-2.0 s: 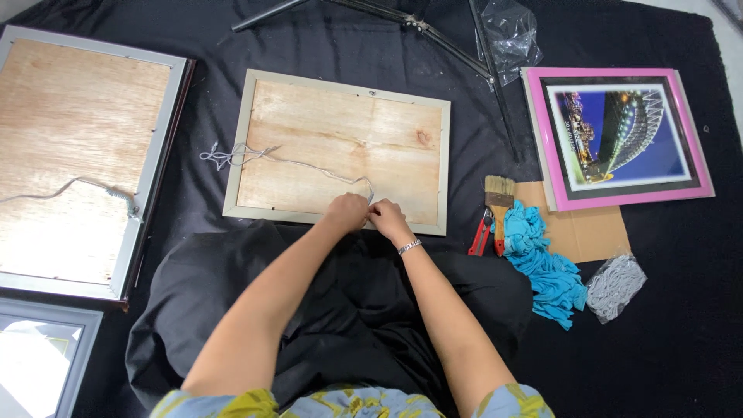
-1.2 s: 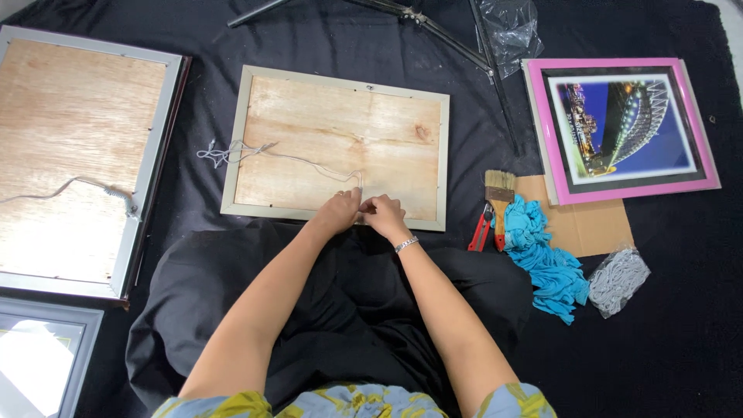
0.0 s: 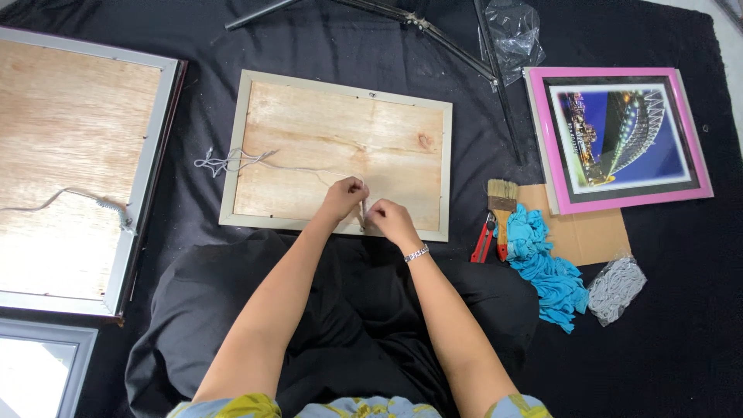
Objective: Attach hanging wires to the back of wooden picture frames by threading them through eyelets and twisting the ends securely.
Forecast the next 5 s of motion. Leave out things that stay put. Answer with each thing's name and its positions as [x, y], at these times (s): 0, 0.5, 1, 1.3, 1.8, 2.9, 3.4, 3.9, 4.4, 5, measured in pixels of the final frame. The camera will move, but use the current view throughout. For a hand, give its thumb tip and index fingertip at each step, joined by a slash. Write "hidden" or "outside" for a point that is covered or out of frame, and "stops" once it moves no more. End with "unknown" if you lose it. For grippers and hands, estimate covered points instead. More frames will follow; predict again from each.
cream picture frame with plywood back: [340, 154] [340, 154] [340, 154] [340, 154] [340, 154] [308, 167] [318, 175] [373, 175] [386, 202] [390, 191]
grey hanging wire: [293, 168] [292, 167] [300, 162] [297, 161] [284, 153] stops
left hand: [369, 194]/[365, 191] [365, 186]/[364, 186] [355, 177]/[353, 179] [341, 169]/[341, 172] [325, 199]/[297, 209] [315, 223]/[295, 229] [301, 233]/[292, 232] [303, 177]/[283, 173] [331, 136]/[322, 132] [358, 113]/[356, 118]
right hand: [368, 213]/[369, 213] [362, 196]/[358, 195] [359, 203]/[357, 202] [367, 196]/[364, 198] [441, 198]/[455, 200] [406, 163]/[432, 152] [346, 122]/[370, 108] [433, 187]/[457, 190] [450, 230]/[460, 233] [409, 240]/[436, 231]

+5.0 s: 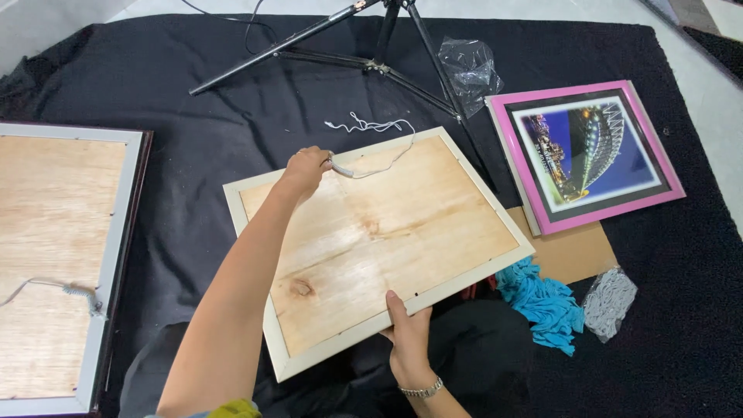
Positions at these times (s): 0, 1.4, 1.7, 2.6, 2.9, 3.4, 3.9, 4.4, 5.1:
cream picture frame with plywood back: [369, 236] [338, 210] stops
grey hanging wire: [403, 149] [403, 149] [373, 143] [365, 234] [375, 300] [401, 264] [374, 334] [368, 261] [380, 252]
left hand: [330, 160]/[329, 165] [328, 262]/[320, 211] [327, 258]/[320, 209] [371, 250]/[349, 212] [326, 249]/[336, 248] [261, 248]/[260, 255] [336, 280]/[330, 264] [334, 270]/[338, 266] [329, 283]/[324, 280]
right hand: [391, 293]/[418, 276] [342, 243]/[344, 245] [393, 147]/[392, 143] [366, 224]/[366, 215] [441, 243]/[438, 234] [523, 201]/[529, 183] [329, 263]/[321, 252] [378, 256]/[365, 240] [360, 268]/[359, 270]

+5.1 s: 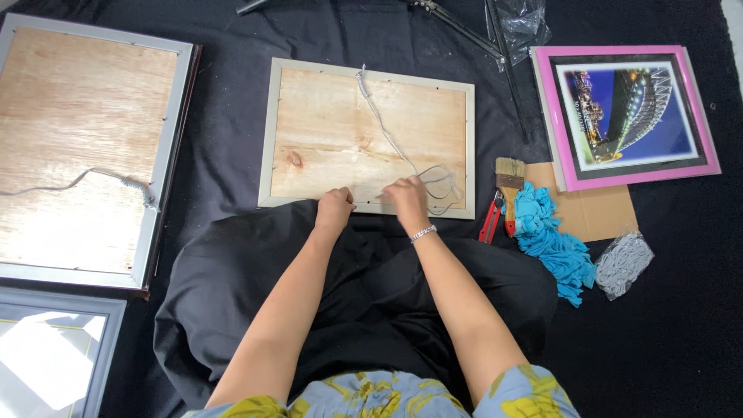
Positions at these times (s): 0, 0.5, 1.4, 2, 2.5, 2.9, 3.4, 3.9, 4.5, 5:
grey hanging wire: [410, 166] [410, 169] [409, 168] [416, 172] [402, 165] [388, 178] [366, 169] [379, 172] [375, 171] [371, 176]
left hand: [352, 208]/[348, 204] [341, 203]/[344, 201] [346, 205]/[346, 201] [335, 194]/[331, 193] [347, 200]/[353, 171] [359, 198]/[358, 196] [357, 181]/[360, 175] [352, 194]/[355, 187] [363, 202]/[352, 189] [353, 180]/[345, 183]
right hand: [384, 194]/[383, 195] [359, 206]/[360, 203] [354, 205]/[356, 203] [355, 204]/[356, 199] [383, 168]/[377, 170] [564, 104]/[553, 99] [385, 178]/[366, 152] [409, 152]/[412, 155] [367, 193]/[369, 191] [371, 195]/[374, 192]

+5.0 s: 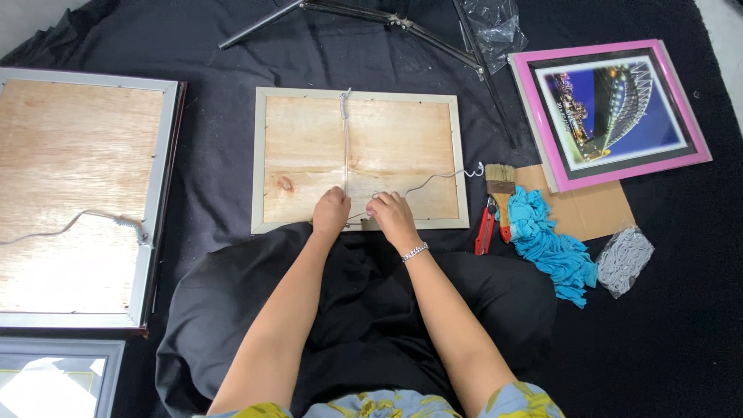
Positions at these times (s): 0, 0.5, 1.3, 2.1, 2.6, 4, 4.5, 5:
grey hanging wire: [366, 195] [350, 186] [329, 170] [335, 164] [328, 169] [331, 188] [328, 188] [331, 178]
left hand: [349, 200]/[341, 203] [321, 139]/[321, 137] [294, 131]/[297, 133] [347, 197]/[340, 191] [334, 193]/[332, 191] [320, 194]/[319, 193] stops
right hand: [368, 213]/[371, 210] [362, 216]/[367, 215] [323, 195]/[332, 188] [325, 191]/[341, 187] [326, 182]/[333, 180] [331, 202]/[332, 202] [364, 195]/[370, 198] [329, 197]/[324, 185]

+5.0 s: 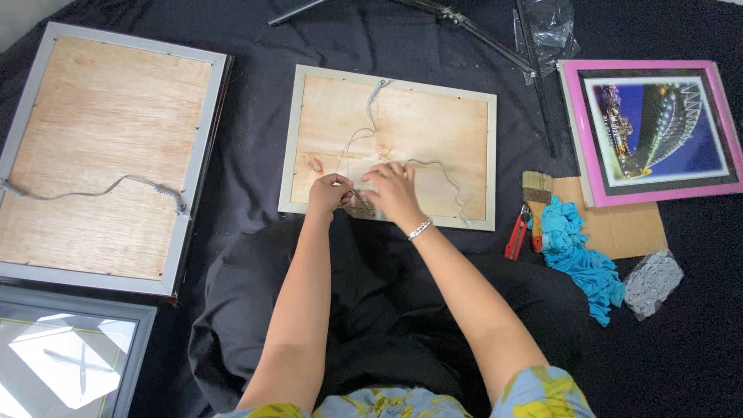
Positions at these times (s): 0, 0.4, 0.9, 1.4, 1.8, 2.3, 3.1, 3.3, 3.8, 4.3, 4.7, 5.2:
right hand: [366, 193]/[363, 181] [358, 192]/[358, 192] [358, 183]/[359, 182] [359, 194]/[360, 191] [357, 185]/[357, 185] [366, 180]/[368, 185] [367, 204]/[369, 202] [364, 193]/[366, 193] [366, 186]/[367, 184] [360, 182]/[363, 181] [356, 184]/[357, 184] [348, 196]/[353, 194]

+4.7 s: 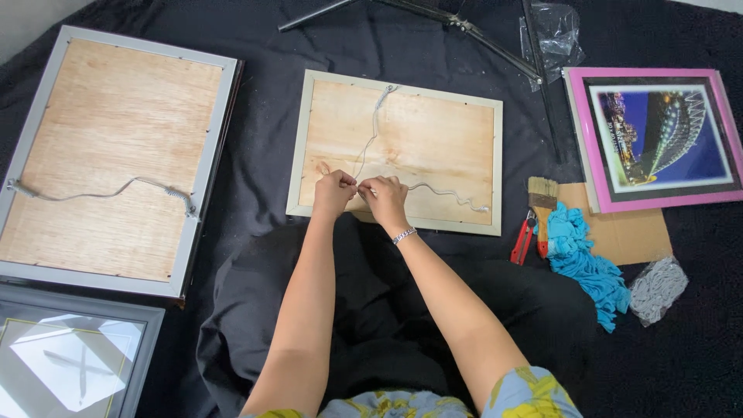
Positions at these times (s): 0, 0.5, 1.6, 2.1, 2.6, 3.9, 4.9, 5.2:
left hand: [352, 190]/[354, 183] [359, 189]/[358, 183] [362, 186]/[363, 180] [359, 184]/[358, 179] [358, 184]/[357, 179] [368, 189]/[367, 184] [351, 189]/[351, 187] [357, 186]/[356, 181]
right hand: [360, 188]/[361, 188] [352, 200]/[357, 198] [370, 193]/[372, 200] [422, 194]/[421, 190] [373, 193]/[370, 184] [360, 204]/[362, 198] [371, 187]/[375, 187] [402, 163]/[408, 167]

